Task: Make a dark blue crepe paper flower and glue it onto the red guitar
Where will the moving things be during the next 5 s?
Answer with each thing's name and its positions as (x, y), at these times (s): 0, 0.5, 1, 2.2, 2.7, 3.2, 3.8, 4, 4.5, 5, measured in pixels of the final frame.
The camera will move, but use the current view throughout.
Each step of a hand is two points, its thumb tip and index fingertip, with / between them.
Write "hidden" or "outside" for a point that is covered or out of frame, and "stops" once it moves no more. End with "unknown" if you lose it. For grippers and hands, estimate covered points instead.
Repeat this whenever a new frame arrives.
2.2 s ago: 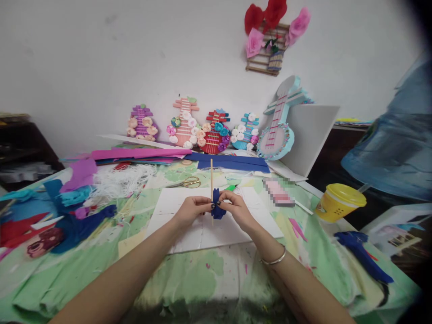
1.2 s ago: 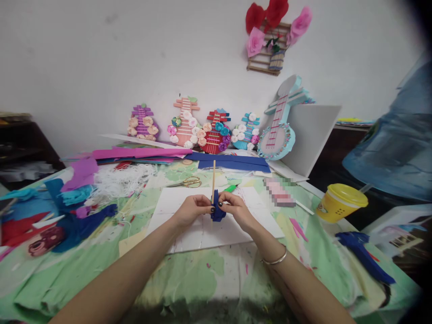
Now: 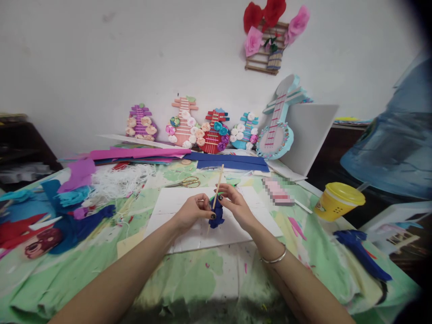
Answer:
thin wooden stick: (215, 199) (217, 209) stops
right hand: (219, 197)/(217, 188) (219, 197)/(218, 199) stops

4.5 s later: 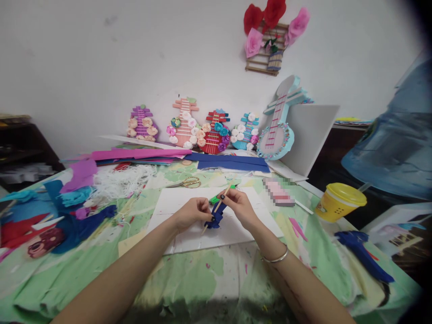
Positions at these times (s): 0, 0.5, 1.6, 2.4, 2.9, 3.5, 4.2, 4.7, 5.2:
dark blue crepe paper flower: (216, 216) (216, 216) (216, 217) (216, 217) (216, 217) (217, 219) (217, 220) (219, 212) (228, 247)
thin wooden stick: (217, 207) (217, 207) (217, 208) (217, 208) (217, 208) (221, 204) (256, 180) (238, 179) (228, 183)
left hand: (215, 218)/(202, 211) (216, 218)/(205, 210) (214, 219)/(205, 212) (213, 220)/(203, 212) (213, 220)/(203, 211) (218, 220)/(205, 213) (216, 222)/(206, 214) (211, 206)/(209, 202) (228, 240)/(235, 220)
right hand: (220, 196)/(221, 199) (221, 196)/(221, 199) (220, 197)/(221, 199) (219, 198)/(220, 200) (221, 195)/(220, 200) (226, 192)/(224, 197) (256, 176)/(252, 178) (236, 193)/(227, 185) (234, 197)/(227, 197)

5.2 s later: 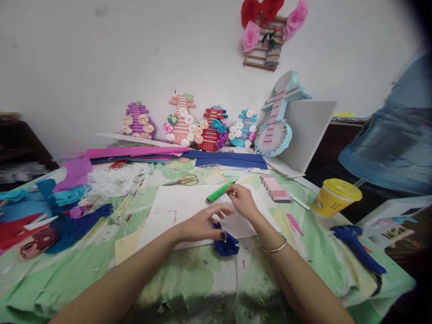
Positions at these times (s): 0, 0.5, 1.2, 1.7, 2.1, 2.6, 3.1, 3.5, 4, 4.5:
dark blue crepe paper flower: (226, 243) (224, 243) (215, 207) (214, 208) (213, 204) (216, 209) stops
thin wooden stick: (226, 180) (226, 183) (217, 184) (220, 186) (221, 180) (220, 192) stops
left hand: (226, 237)/(232, 217) (216, 237)/(227, 232) (213, 201)/(210, 205) (213, 201)/(209, 205) (208, 198)/(203, 201) (215, 204)/(210, 206) (215, 207)/(214, 200) (213, 205)/(216, 200) stops
right hand: (232, 194)/(225, 194) (226, 196)/(222, 196) (213, 207)/(212, 194) (222, 202)/(218, 198) (225, 200)/(220, 194) (216, 204)/(215, 202) (216, 207)/(215, 205) stops

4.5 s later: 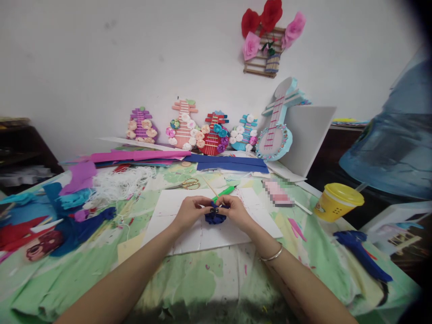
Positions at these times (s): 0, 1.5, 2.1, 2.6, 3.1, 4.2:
left hand: (213, 208)/(214, 205) (214, 211)/(210, 208) (212, 212)/(210, 211) (217, 217)/(212, 211) (211, 213)/(207, 212) (211, 210)/(207, 207)

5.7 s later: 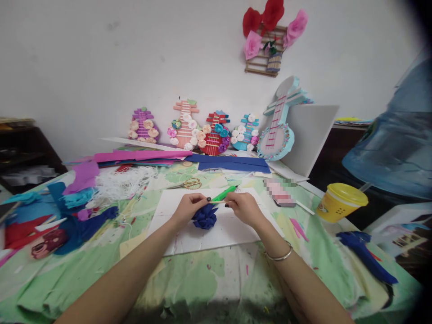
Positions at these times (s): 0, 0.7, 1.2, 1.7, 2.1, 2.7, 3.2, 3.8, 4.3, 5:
dark blue crepe paper flower: (205, 216) (208, 217) (212, 216) (214, 212) (212, 210) (213, 214) (217, 206) stops
thin wooden stick: (228, 202) (228, 203) (229, 205) (230, 205) (228, 204) (233, 199) (216, 174) (213, 178) (210, 182) (213, 184)
left hand: (212, 201)/(210, 205) (214, 205)/(212, 201) (215, 209)/(210, 206) (213, 208)/(214, 207) (209, 210)/(214, 210) (210, 212)/(216, 214) (214, 205)/(215, 200) (214, 207)/(215, 203) (216, 210)/(212, 206) (218, 213)/(210, 208)
right hand: (230, 203)/(225, 204) (224, 200)/(229, 207) (219, 203)/(232, 213) (218, 205)/(228, 208) (217, 206)/(225, 207) (217, 207)/(223, 208) (216, 206)/(220, 189) (219, 209)/(216, 197) stops

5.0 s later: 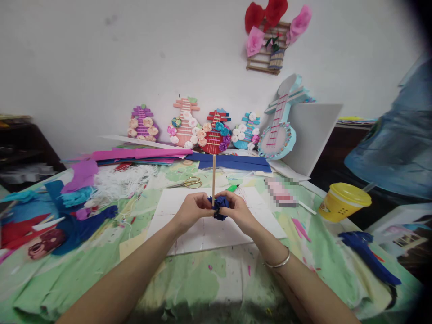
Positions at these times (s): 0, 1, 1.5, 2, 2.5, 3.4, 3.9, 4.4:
left hand: (219, 213)/(211, 208) (217, 209)/(214, 204) (219, 212)/(207, 199) (219, 214)/(208, 200) (219, 215)/(208, 200) (218, 215)/(207, 201) (220, 216)/(207, 203) (219, 221)/(209, 206)

